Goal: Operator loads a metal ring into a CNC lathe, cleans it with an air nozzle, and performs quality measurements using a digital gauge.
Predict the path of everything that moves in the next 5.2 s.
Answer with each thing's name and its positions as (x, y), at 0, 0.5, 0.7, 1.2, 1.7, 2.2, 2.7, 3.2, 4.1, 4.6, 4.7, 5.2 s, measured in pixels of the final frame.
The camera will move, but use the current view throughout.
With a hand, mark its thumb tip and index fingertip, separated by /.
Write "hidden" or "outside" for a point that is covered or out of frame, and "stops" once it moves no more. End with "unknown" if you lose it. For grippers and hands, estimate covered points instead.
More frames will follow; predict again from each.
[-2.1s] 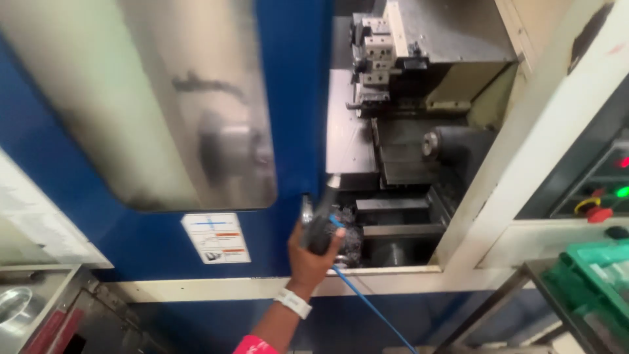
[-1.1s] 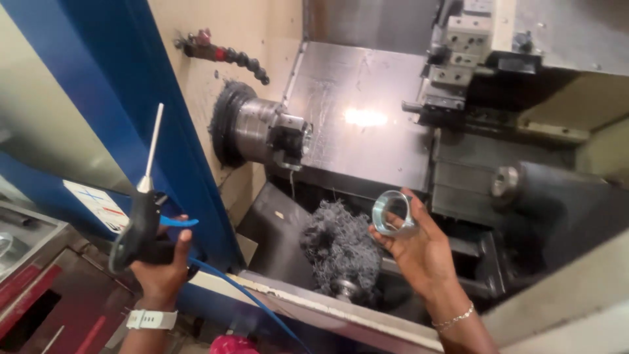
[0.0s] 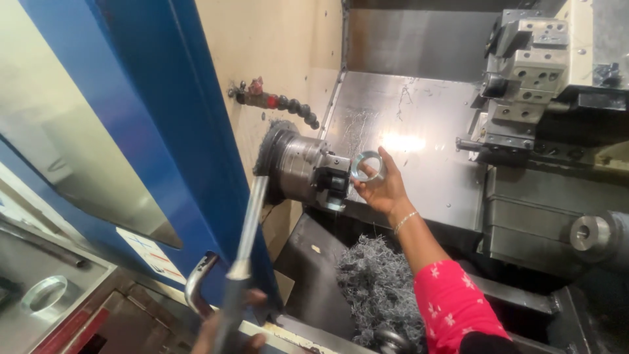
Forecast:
black air blow gun with blue hose: (234, 300) (343, 252) (358, 227) (359, 220) (358, 209) (349, 213) (250, 231) (212, 235) (222, 235) (270, 261) (278, 298) outside
blue sliding lathe door with window: (123, 162) (123, 162) (123, 162) (123, 162) (123, 162) (123, 162) (123, 162) (123, 162) (123, 162) (140, 156) (140, 153) (277, 179)
shiny metal ring: (368, 167) (389, 175) (407, 232) (459, 317) (447, 313) (387, 212) (356, 179) (348, 184) (348, 182) hidden hidden hidden
shiny metal ring: (352, 179) (368, 195) (397, 243) (446, 329) (436, 330) (387, 223) (361, 193) (357, 194) (350, 196) (350, 195) (355, 204) outside
left hand: (272, 320)/(252, 284) (341, 277)/(323, 256) (344, 253)/(336, 230) (344, 238)/(340, 224) (348, 235)/(339, 217) (342, 237)/(331, 222) (265, 257)/(255, 230) (239, 265)/(232, 244) (248, 264)/(241, 243) (291, 291)/(282, 281) (295, 312)/(289, 293) outside/(337, 341)
right hand: (383, 148)/(362, 158) (398, 155)/(384, 164) (416, 214)/(400, 222) (472, 310)/(449, 307) (456, 303)/(439, 308) (389, 204)/(384, 207) (359, 173)/(357, 179) (349, 179)/(350, 179) (349, 178)/(349, 181) (350, 183)/(345, 185) (356, 193)/(354, 195) outside

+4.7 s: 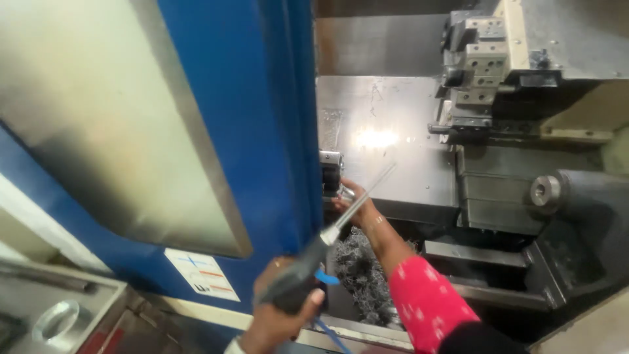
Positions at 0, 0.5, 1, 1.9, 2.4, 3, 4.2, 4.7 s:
black air blow gun with blue hose: (300, 278) (357, 320) (436, 312) outside outside outside outside outside
blue sliding lathe door with window: (177, 152) (288, 159) (355, 186) (397, 208) stops
shiny metal ring: (345, 195) (541, 343) outside outside outside outside outside outside
left hand: (318, 287)/(309, 272) (369, 332)/(357, 308) outside/(460, 322) outside outside outside outside outside
right hand: (345, 183)/(342, 186) (543, 351)/(546, 321) outside outside outside outside outside outside

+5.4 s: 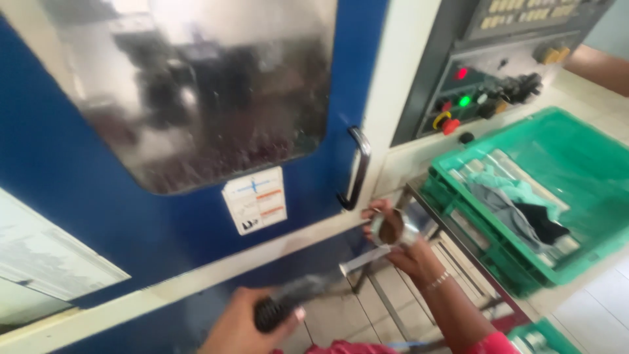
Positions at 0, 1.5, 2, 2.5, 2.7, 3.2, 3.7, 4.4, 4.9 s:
black air blow gun with blue hose: (293, 298) (529, 212) (541, 216) hidden hidden hidden hidden hidden hidden
shiny metal ring: (393, 229) hidden hidden outside outside hidden hidden hidden hidden
left hand: (297, 311)/(287, 296) (536, 242)/(518, 221) (459, 316)/(464, 288) outside unknown

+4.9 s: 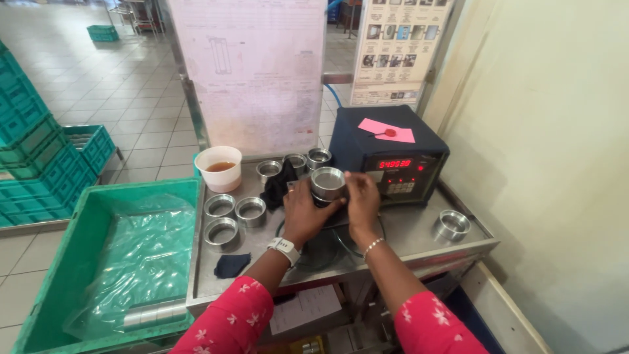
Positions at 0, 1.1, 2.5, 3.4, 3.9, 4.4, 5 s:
shiny metal ring: (327, 182) (341, 187) (184, 248) (140, 325) (86, 317) stops
shiny metal ring: (221, 234) (221, 234) (221, 234) (213, 239) (206, 244) (192, 244) (117, 322)
small dark blue cloth: (232, 265) (232, 265) (212, 260) (211, 237) (230, 237) (219, 246) (213, 209)
left hand: (342, 204)/(313, 178) (350, 196)/(317, 162) (202, 261)/(187, 222) (145, 313)/(136, 321) (208, 265)/(204, 217) (206, 258)/(191, 231) (130, 305)/(110, 303)
right hand: (348, 174)/(347, 178) (386, 327)/(377, 320) (214, 235)/(219, 219) (213, 250)/(209, 222) (225, 229)/(229, 215) (214, 235)/(209, 226) (216, 222)/(214, 194)

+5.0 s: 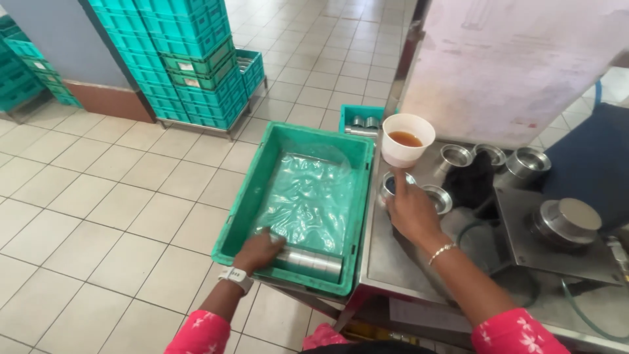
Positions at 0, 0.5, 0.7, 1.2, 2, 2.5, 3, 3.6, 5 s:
shiny metal ring: (396, 185) (374, 214) (380, 217) (323, 220) (256, 244) (256, 244) (256, 244) (256, 244) hidden
shiny metal ring: (435, 201) (435, 201) (435, 201) (435, 201) (382, 228) (379, 232) (258, 227) (240, 244) hidden
small dark blue cloth: (391, 184) (393, 212) (401, 219) (396, 205) (401, 227) (399, 235) (409, 243) (387, 262) hidden
left hand: (283, 236)/(266, 225) (379, 237)/(385, 182) (392, 236)/(371, 180) (332, 216)/(328, 208) (379, 257)/(390, 198) (395, 253)/(364, 216) (263, 242)/(269, 212) (249, 247)/(259, 232) unknown
right hand: (390, 198)/(396, 168) (394, 197)/(388, 185) (400, 211)/(390, 193) (409, 205)/(409, 180) (407, 211)/(398, 199) (402, 233)/(391, 209) (423, 250)/(415, 231) (396, 286)/(392, 266) unknown

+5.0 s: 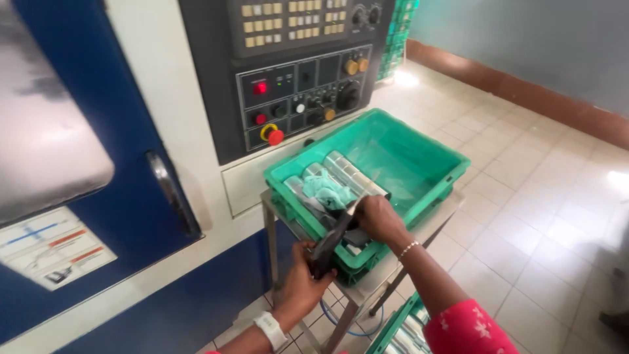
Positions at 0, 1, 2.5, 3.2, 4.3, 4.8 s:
black air blow gun with blue hose: (329, 246) (182, 161) outside outside outside outside
blue sliding lathe door with window: (74, 167) (28, 174) outside outside stops
shiny metal ring: hidden hidden (181, 228) (46, 204) outside outside
grey and black cloth: (352, 231) (333, 221) (345, 196) hidden hidden hidden
light green cloth: (326, 190) (322, 194) (339, 182) hidden hidden hidden
left hand: (336, 276)/(312, 244) (204, 180)/(196, 179) outside outside outside outside
right hand: (360, 217)/(355, 214) (346, 232)/(330, 205) (185, 219)/(188, 217) (47, 191)/(43, 199) outside outside

